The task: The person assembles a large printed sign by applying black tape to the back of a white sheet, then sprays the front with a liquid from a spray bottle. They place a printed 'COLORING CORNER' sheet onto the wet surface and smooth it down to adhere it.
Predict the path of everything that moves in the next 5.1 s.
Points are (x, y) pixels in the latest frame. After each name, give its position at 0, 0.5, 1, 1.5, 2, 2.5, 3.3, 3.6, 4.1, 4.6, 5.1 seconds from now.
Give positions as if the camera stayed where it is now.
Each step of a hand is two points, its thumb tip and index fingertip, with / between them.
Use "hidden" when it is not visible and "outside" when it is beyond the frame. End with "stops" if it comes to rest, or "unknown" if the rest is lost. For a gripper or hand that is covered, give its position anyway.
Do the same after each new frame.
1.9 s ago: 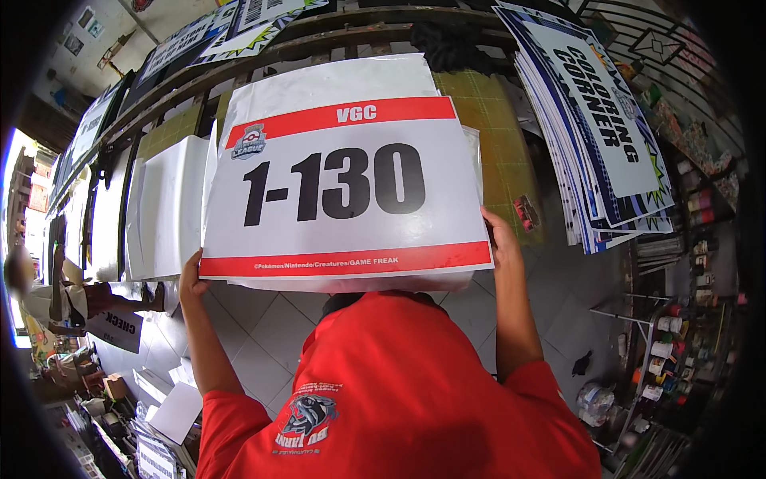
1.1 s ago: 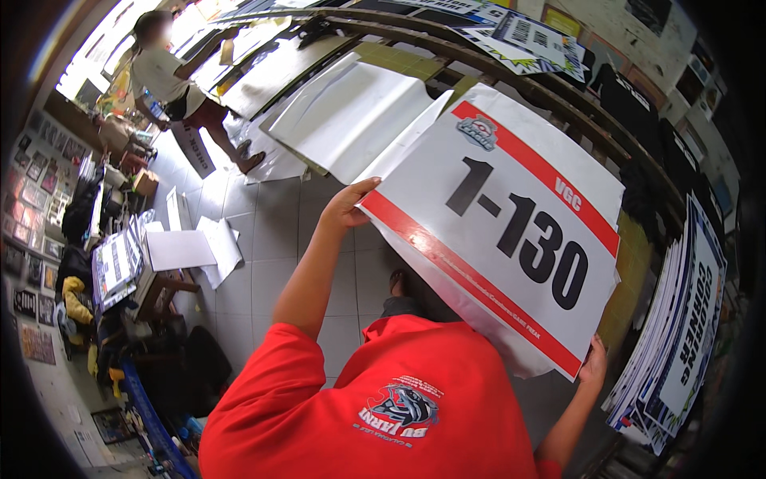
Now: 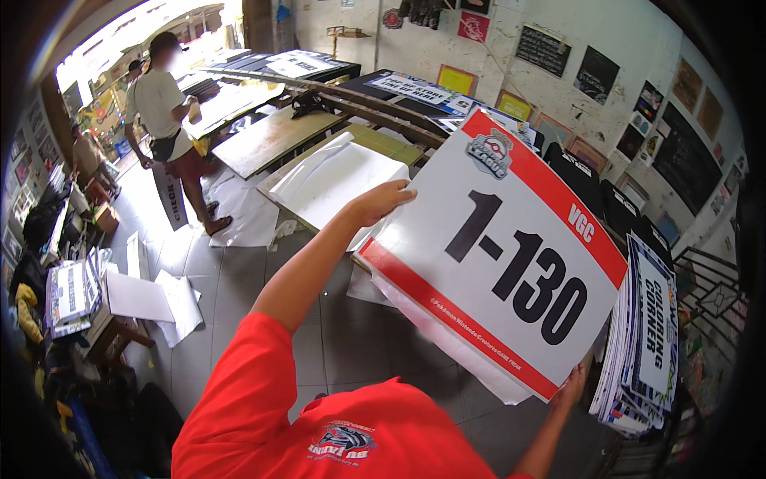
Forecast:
red and white VGC 1-130 sign: (503, 257) (362, 306) (311, 306) (289, 310) (269, 318) (268, 317) (237, 325) (216, 323) (179, 306) (131, 356) (116, 358)
left hand: (417, 191)/(421, 193) (311, 181)/(331, 187) (245, 196)/(269, 198) (157, 248)/(175, 242) (142, 272)/(159, 266) (140, 277)/(158, 271) (136, 331)/(149, 324) (124, 357)/(134, 348) (138, 389)/(140, 388) (113, 398)/(112, 397) (112, 353)/(112, 352)
right hand: (576, 366)/(578, 357) (532, 399)/(535, 388) (522, 384)/(520, 373) (457, 290)/(445, 276) (415, 242)/(389, 241) (404, 205)/(376, 208) (354, 243)/(348, 249) (302, 231)/(296, 241) (244, 224)/(242, 232) (205, 265)/(207, 263) (285, 328)/(292, 323)

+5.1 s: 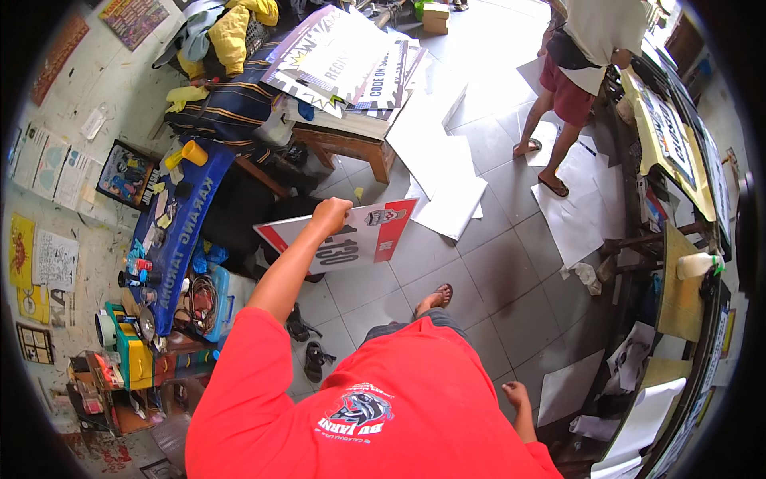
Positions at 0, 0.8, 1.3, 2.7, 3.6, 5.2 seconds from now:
red and white VGC 1-130 sign: (345, 237) (370, 172) (366, 165) stops
left hand: (344, 215)/(345, 213) (362, 155)/(362, 158) (360, 146)/(361, 149) (394, 266)/(377, 275) outside unknown
right hand: (500, 387)/(506, 384) (429, 337)/(437, 339) (384, 329)/(391, 333) (324, 368)/(322, 371) (352, 450)/(340, 448) unknown

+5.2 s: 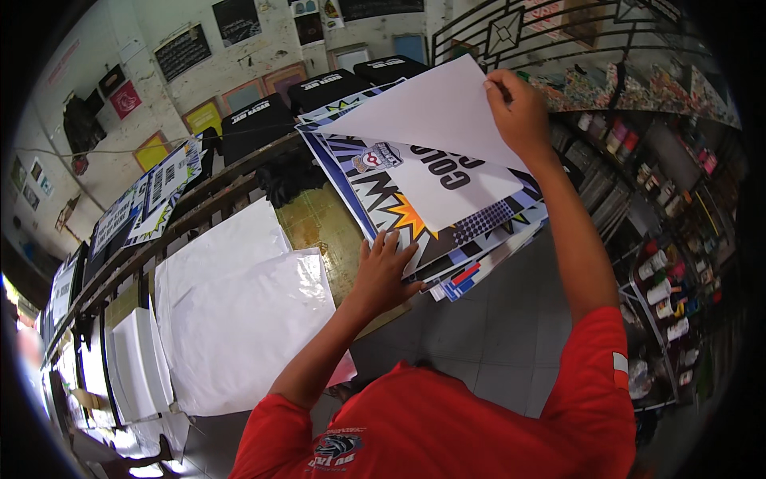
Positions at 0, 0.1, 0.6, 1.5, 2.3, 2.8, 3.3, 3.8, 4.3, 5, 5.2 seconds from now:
COLORING CORNER printed sheet: (437, 114) (430, 121) (425, 165) (415, 173) (431, 146) (282, 132) (163, 353) (215, 349) (208, 354) (174, 345) (145, 338)
COLORING CORNER printed sheet: (437, 192) (437, 192) (437, 192) hidden (445, 244) (338, 282) (242, 263) (266, 262) (269, 254) (248, 291) (248, 291)
left hand: (418, 283)/(414, 243) (415, 280)/(413, 245) (404, 276)/(397, 253) (408, 228)/(411, 217) (400, 162)/(403, 155) (251, 235)/(252, 213) (239, 358)/(227, 354) (264, 362)/(274, 360) (198, 397)/(197, 392) (153, 390)/(153, 375) (136, 389)/(119, 384)
right hand: (487, 85)/(487, 83) (488, 103)/(486, 99) (471, 222)/(470, 216) (477, 263)/(464, 256) (505, 237)/(526, 201) (462, 275)/(453, 248) (269, 341)/(272, 316) (307, 323)/(301, 311) (307, 326)/(304, 301) (200, 383)/(195, 373) (176, 371)/(178, 361)

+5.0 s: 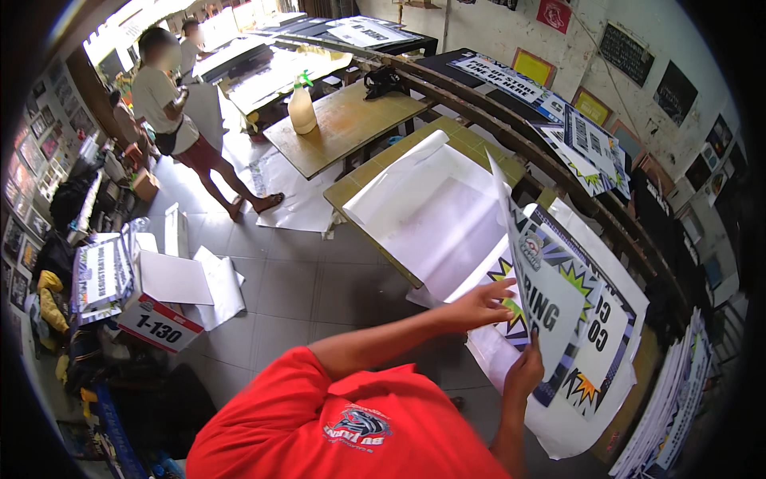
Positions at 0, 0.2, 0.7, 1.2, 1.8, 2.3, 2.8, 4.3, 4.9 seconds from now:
COLORING CORNER printed sheet: (536, 287) (523, 237) (468, 176) (388, 168) (383, 165) (391, 168) (394, 174) (408, 95) (399, 149)
curled white backing paper: (425, 216) (432, 211) (416, 203) (328, 198) (439, 204) stops
left hand: (509, 306)/(514, 289) (421, 220)/(409, 186) (357, 160)/(359, 159) (313, 148)/(313, 145) (309, 181)/(325, 162) (317, 159)/(331, 156) (312, 164)/(329, 159) (316, 172)/(322, 167) (401, 186)/(406, 184)
right hand: (528, 353)/(534, 340) (546, 332)/(551, 325) (510, 244)/(514, 229) (380, 209)/(381, 197) (365, 214)/(369, 205) (398, 234)/(406, 222) (434, 276)/(446, 260) (520, 59)/(527, 48) (407, 216)/(405, 213)

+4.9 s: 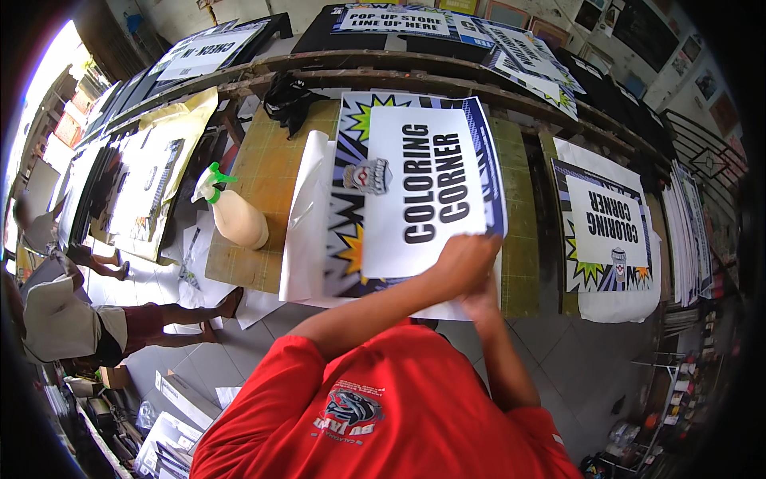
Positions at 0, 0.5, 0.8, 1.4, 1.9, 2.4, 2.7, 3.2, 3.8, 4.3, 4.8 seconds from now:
COLORING CORNER printed sheet: (419, 192) (388, 143) (382, 168) (385, 211) (390, 211) (399, 213) (399, 215) stops
left hand: (492, 254)/(489, 245) (295, 93)/(301, 83) (258, 240)/(258, 231) (309, 286)/(300, 262) (465, 293)/(471, 281) (464, 294)/(469, 289) (464, 297)/(470, 292) stops
right hand: (481, 263)/(463, 254) (413, 238)/(370, 240) (464, 212)/(465, 212) (478, 295)/(479, 280) (474, 292)/(470, 288) (471, 293)/(465, 296) (471, 295)/(465, 298) stops

